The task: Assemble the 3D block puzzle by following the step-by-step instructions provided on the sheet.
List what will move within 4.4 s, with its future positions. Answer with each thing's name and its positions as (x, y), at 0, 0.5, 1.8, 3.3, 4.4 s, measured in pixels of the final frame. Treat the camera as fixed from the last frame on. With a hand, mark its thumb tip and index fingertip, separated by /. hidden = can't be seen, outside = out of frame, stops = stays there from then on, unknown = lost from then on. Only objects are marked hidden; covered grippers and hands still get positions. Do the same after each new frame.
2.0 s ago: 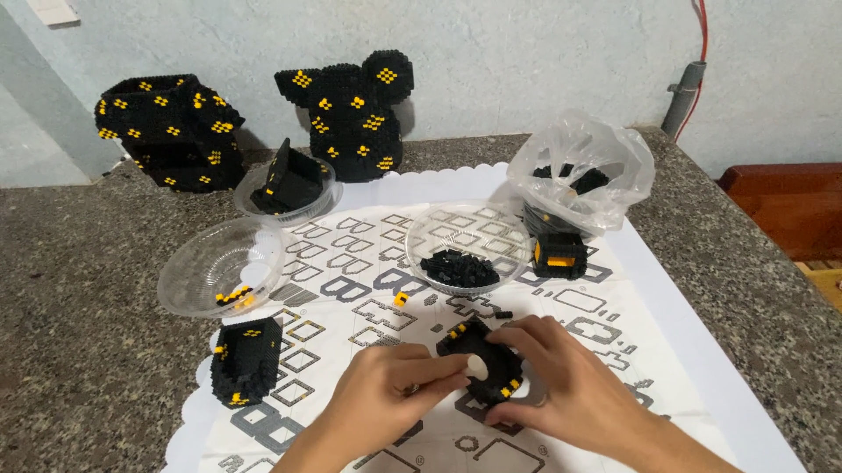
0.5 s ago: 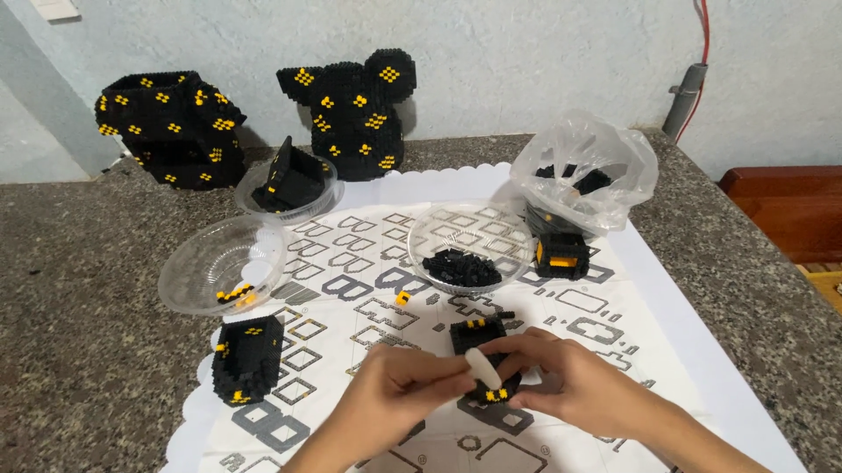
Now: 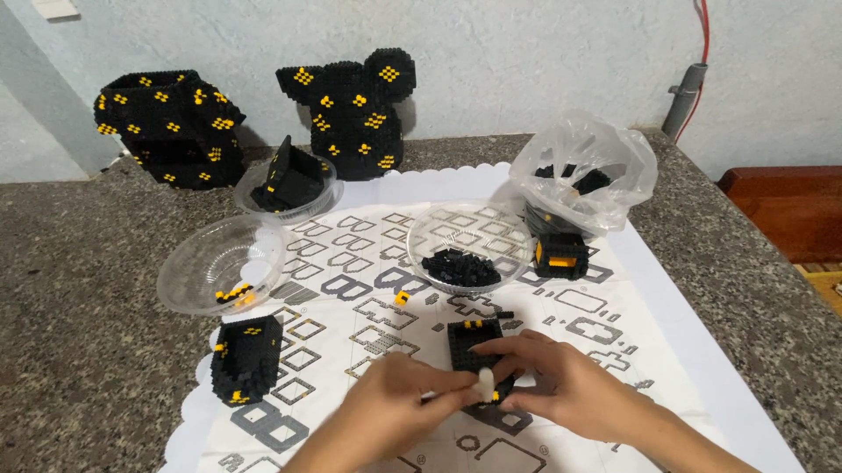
small white plastic hammer: (480, 386) (475, 374) (470, 369) (469, 384) (474, 382)
left hand: (478, 395)/(479, 399) (463, 386)/(475, 373) (461, 381)/(451, 385) (457, 396)/(465, 390) (465, 395)/(471, 386)
right hand: (498, 399)/(477, 350) (499, 402)/(479, 365) (500, 399)/(481, 354) (502, 393)/(485, 354) (506, 399)/(489, 333)

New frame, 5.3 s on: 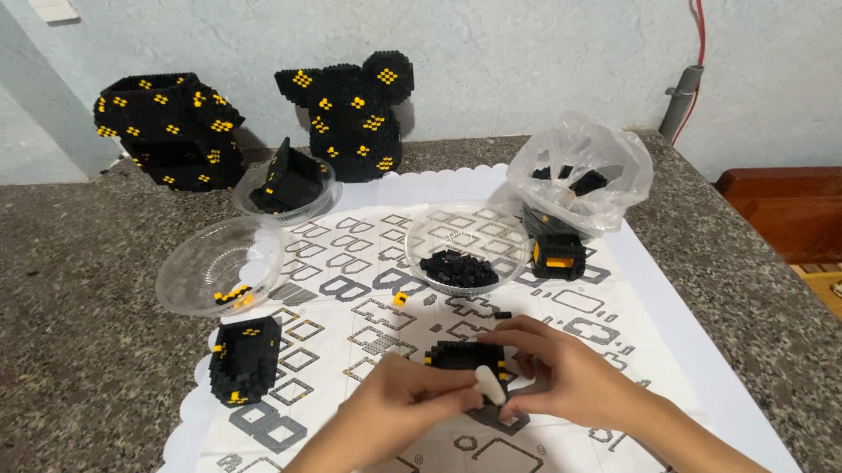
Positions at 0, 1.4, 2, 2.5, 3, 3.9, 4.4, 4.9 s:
black and yellow tray-shaped block assembly: (467, 365) (489, 360) (483, 369) (483, 361) stops
small white plastic hammer: (484, 386) hidden hidden (426, 338) (467, 366) (475, 391) (456, 366) (472, 390)
left hand: (479, 400)/(489, 399) (477, 416)/(469, 319) (460, 389)/(469, 320) (417, 343)/(425, 345) (456, 373)/(469, 369) (472, 396)/(477, 403) (448, 375)/(442, 388) (462, 393)/(473, 385)
right hand: (498, 412)/(477, 343) (495, 403)/(501, 311) (493, 419)/(489, 335) (485, 409)/(482, 372) (491, 402)/(472, 356) (493, 402)/(469, 349) (494, 404)/(470, 342) (494, 401)/(470, 338)

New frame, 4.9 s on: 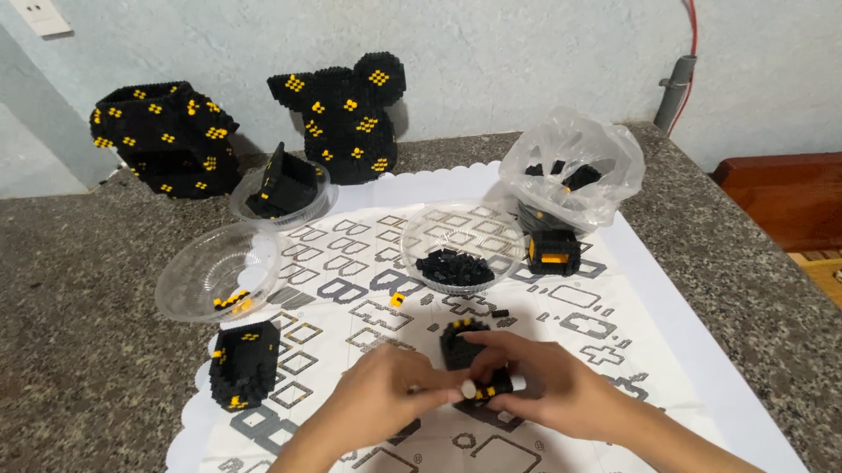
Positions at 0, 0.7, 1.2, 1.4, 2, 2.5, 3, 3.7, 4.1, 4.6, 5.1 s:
black and yellow tray-shaped block assembly: (475, 360) (473, 362) (459, 362) (461, 363) (467, 366) (475, 352) (471, 361) (476, 373) (477, 378) (470, 378) (442, 365)
small white plastic hammer: (466, 389) (445, 386) (317, 369) stops
left hand: (457, 392)/(469, 384) (448, 392)/(454, 400) (409, 361)/(428, 314) (439, 381)/(449, 345) (467, 408)/(464, 353) (462, 386)/(463, 353) (449, 384)/(471, 386) (474, 413)/(477, 400) (485, 430)/(480, 411) (479, 427)/(466, 413) (445, 408)/(438, 395)
right hand: (490, 399)/(465, 336) (484, 406)/(463, 343) (498, 377)/(488, 339) (503, 363)/(492, 333) (501, 350)/(484, 334) (513, 322)/(483, 307) (496, 356)/(480, 311) (498, 366)/(478, 325) (497, 365)/(476, 329) (496, 353)/(482, 334) (508, 333)/(495, 325)

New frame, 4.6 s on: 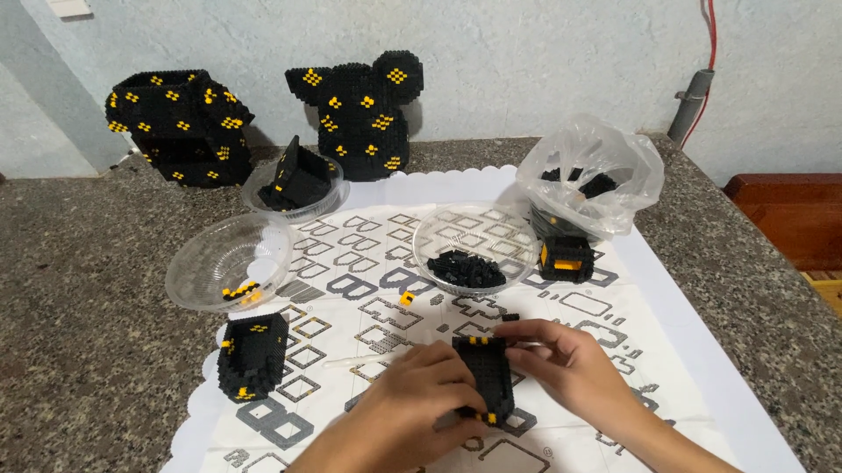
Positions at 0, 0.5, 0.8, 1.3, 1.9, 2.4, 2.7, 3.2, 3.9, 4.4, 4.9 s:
black and yellow tray-shaped block assembly: (483, 378) (456, 364) (466, 367) (461, 364) stops
clear plastic bowl with a few yellow and black bricks: (229, 263) (229, 263) (229, 263) (229, 263) (229, 263) (232, 260) (281, 258) (287, 252) (297, 253) (314, 259) (300, 258)
left hand: (494, 427)/(482, 413) (460, 407)/(452, 394) (469, 405)/(469, 398) (458, 370)/(461, 347) (418, 329)/(422, 310) (325, 300)/(304, 297) (344, 288)/(338, 285) (295, 298)/(299, 267) (311, 301)/(321, 279) (330, 305)/(337, 304) (308, 302)/(322, 301)
right hand: (510, 355)/(495, 335) (522, 336)/(508, 327) (559, 309)/(541, 295) (559, 310)/(539, 298) (516, 348)/(502, 332) (514, 351)/(501, 335) stops

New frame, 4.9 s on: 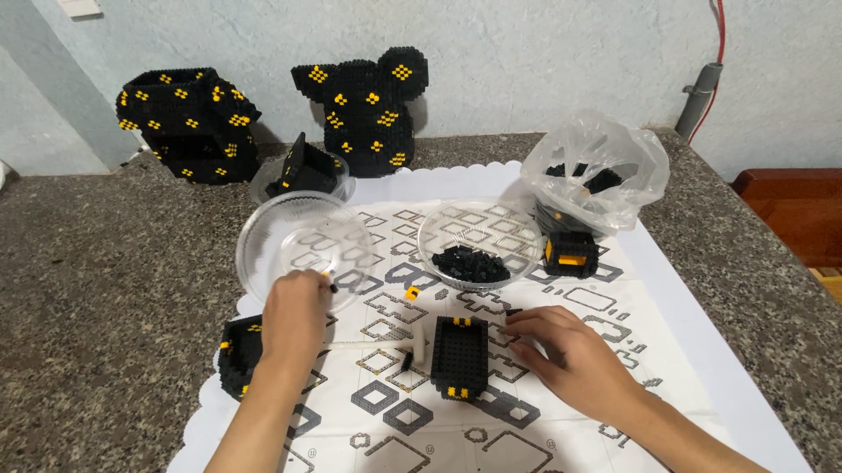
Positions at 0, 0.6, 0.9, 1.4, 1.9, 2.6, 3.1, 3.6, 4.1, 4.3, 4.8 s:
clear plastic bowl with a few yellow and black bricks: (304, 252) (287, 252) (279, 255) stops
clear plastic bowl of black bricks: (479, 244) (479, 244) (479, 244) (479, 244) (479, 244) (479, 244) (477, 247) (492, 259) (501, 264) stops
small yellow bricks: hidden hidden hidden (385, 309) (408, 333) hidden hidden hidden hidden hidden hidden
left hand: (311, 296)/(325, 295) (320, 267)/(327, 261) (344, 289)/(354, 285) (380, 311)/(391, 303) (404, 331)/(410, 334) (406, 333)/(412, 341) (423, 323)/(425, 272) (449, 335)/(461, 314) (465, 354)/(475, 335) stops
right hand: (514, 350)/(504, 335) (512, 352)/(502, 334) (514, 352)/(501, 334) (514, 353)/(500, 333) (513, 353)/(502, 336) (519, 332)/(519, 289) (512, 335)/(504, 288) (516, 324)/(513, 313) (514, 329)/(502, 285) (527, 327)/(505, 287) (521, 329)/(506, 295)

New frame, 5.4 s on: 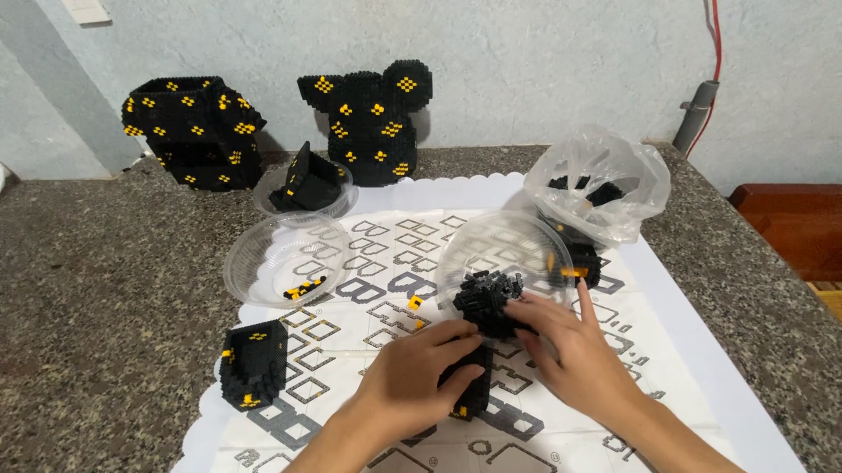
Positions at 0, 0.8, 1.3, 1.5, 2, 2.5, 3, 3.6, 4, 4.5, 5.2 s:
clear plastic bowl of black bricks: (505, 272) (502, 274) (505, 274) (509, 271) (505, 269) (499, 266) (513, 276) (521, 282) (530, 286) stops
left hand: (475, 367)/(481, 342) (476, 368)/(481, 344) (476, 370)/(481, 344) (471, 365)/(485, 325) (396, 313)/(408, 307) (435, 328)/(451, 275) (466, 353)/(478, 330) (483, 382)/(484, 339) (490, 384)/(491, 351) (492, 384)/(492, 352) (487, 378)/(490, 346)
right hand: (523, 337)/(505, 312) (531, 327)/(507, 315) (552, 309)/(538, 302) (533, 317)/(530, 304) (525, 337)/(519, 327) (535, 327)/(525, 314) (552, 307)/(539, 294) (554, 302)/(543, 287) (544, 308)/(533, 286) (542, 316)/(531, 291) (542, 324)/(528, 299)

